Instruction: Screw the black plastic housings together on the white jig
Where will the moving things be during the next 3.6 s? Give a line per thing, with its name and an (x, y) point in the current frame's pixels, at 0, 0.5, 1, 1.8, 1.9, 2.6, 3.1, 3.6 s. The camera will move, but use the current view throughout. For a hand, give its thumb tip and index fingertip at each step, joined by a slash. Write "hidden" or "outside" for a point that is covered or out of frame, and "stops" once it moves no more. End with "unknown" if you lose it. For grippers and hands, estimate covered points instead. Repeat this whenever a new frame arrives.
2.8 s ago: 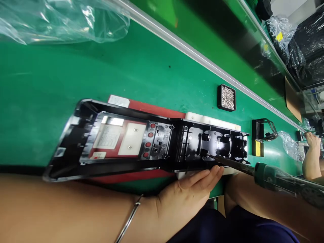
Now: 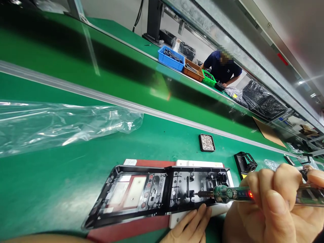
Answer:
right hand: (266, 189)/(311, 177) (260, 197)/(285, 165) (266, 199)/(317, 179) (265, 189)/(317, 175) (263, 186)/(313, 173) (280, 197)/(281, 162) (268, 185)/(300, 163) (266, 190)/(306, 163)

